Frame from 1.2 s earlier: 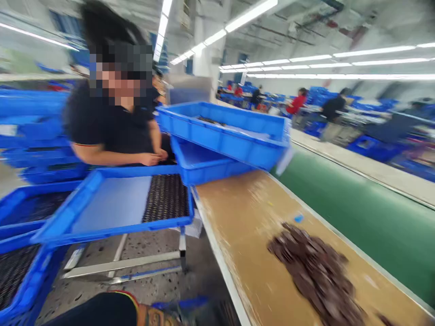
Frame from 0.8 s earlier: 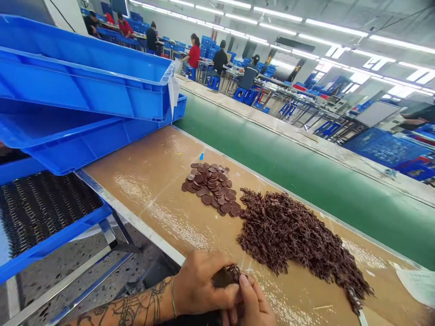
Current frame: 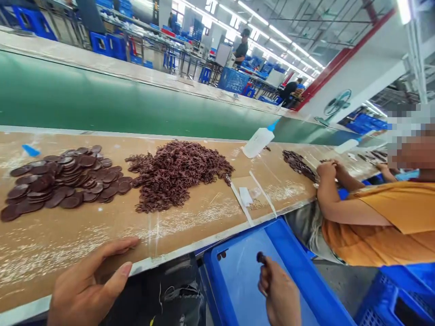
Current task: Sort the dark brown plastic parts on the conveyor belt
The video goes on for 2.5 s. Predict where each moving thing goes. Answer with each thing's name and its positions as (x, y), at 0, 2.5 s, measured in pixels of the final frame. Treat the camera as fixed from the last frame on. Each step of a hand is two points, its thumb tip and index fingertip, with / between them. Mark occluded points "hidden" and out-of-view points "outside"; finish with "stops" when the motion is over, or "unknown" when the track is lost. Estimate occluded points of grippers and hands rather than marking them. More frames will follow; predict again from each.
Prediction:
left hand: (123, 259)/(127, 242) (132, 237)/(135, 236)
right hand: (261, 255)/(261, 269) (234, 224)/(232, 229)

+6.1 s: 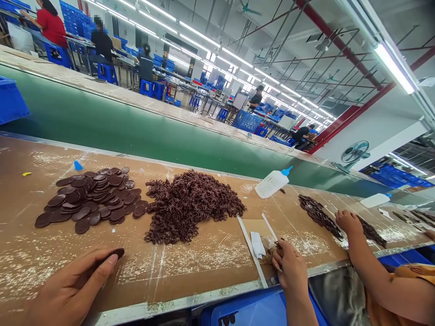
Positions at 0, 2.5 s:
dark brown plastic disc: (117, 254) (142, 263)
left hand: (113, 263)/(113, 252) (146, 266)/(143, 271)

